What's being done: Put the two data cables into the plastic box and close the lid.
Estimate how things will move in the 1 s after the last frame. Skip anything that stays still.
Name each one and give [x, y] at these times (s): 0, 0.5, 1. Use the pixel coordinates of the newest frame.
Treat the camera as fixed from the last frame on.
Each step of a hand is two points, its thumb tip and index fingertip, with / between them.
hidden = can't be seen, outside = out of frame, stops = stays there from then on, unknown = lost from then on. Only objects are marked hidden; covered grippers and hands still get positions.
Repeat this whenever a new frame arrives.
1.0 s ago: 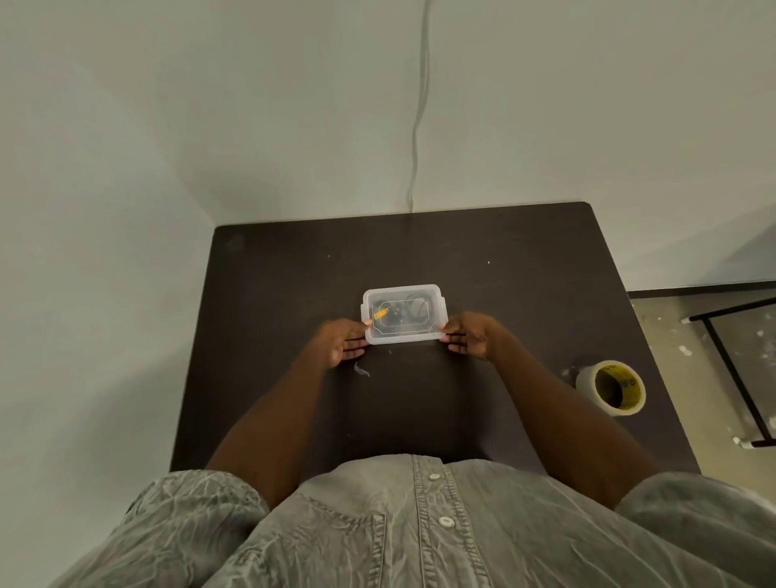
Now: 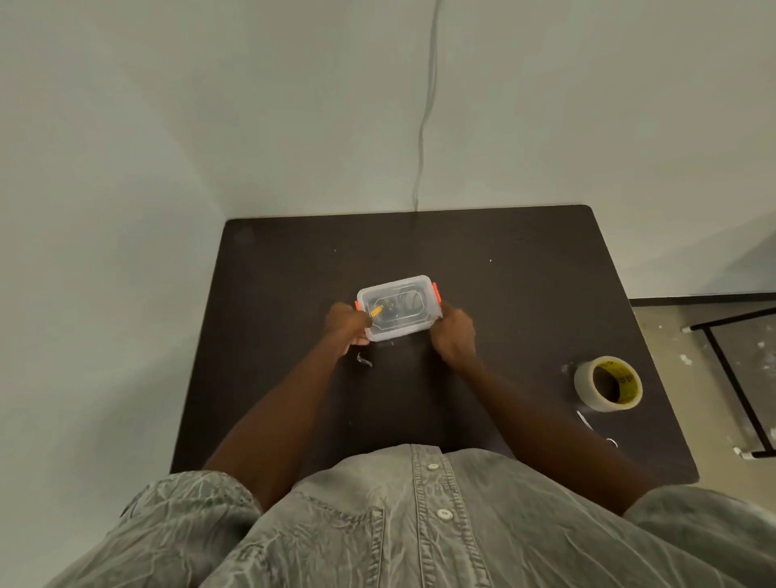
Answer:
clear plastic box with orange latches: [399, 308] [244, 348] [218, 361]
small scrap of clear tape: [364, 360] [343, 351] [362, 362]
left hand: [370, 326]/[361, 319] [259, 380]/[249, 381] [237, 392]/[222, 399]
right hand: [439, 318]/[432, 315] [340, 354]/[345, 334] [372, 380]/[369, 370]

